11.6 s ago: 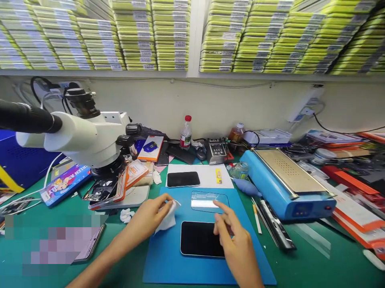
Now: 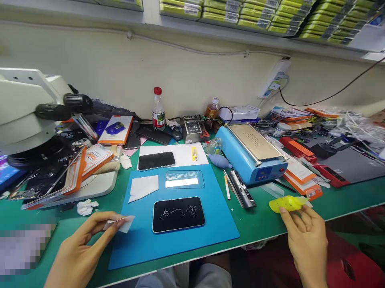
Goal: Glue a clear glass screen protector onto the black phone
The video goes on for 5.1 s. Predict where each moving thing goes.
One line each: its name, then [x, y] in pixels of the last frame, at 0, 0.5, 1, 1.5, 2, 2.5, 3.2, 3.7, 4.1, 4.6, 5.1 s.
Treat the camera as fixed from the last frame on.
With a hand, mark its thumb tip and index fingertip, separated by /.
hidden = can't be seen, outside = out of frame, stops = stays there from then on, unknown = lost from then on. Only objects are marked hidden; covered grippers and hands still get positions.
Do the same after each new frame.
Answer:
small folded white wipe: [125, 223] [172, 240] [182, 220] [188, 206] [188, 207] [187, 197] [187, 198] [167, 193] [153, 200] [152, 212] [160, 221]
left hand: [120, 220]/[118, 217] [166, 234]/[175, 235] [161, 231]/[160, 211] [159, 225]/[160, 201] [157, 225]/[161, 202] [157, 225]/[159, 199] [153, 223]/[159, 195] [152, 225]/[156, 188] [152, 226]/[155, 187] stops

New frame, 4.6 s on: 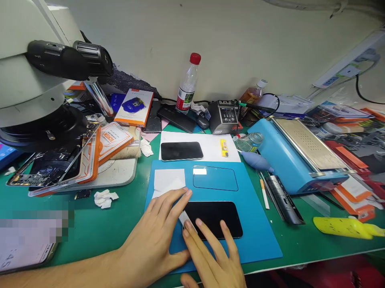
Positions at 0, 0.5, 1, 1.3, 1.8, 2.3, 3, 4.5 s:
small folded white wipe: [185, 219] [193, 231] [212, 223] [231, 209] [238, 204] [233, 225] [236, 216] [251, 208]
left hand: [181, 235]/[192, 192] [183, 236]/[192, 193] [184, 238]/[193, 196] [188, 233]/[195, 199] [188, 232]/[195, 200] [190, 233]/[194, 199] [186, 231]/[193, 199] [180, 225]/[190, 197]
right hand: [186, 265]/[188, 230] [193, 280]/[194, 240] [215, 269]/[210, 235] [229, 245]/[231, 217] [228, 234]/[232, 209] [226, 268]/[234, 237] [228, 251]/[232, 225] [254, 210]/[245, 199]

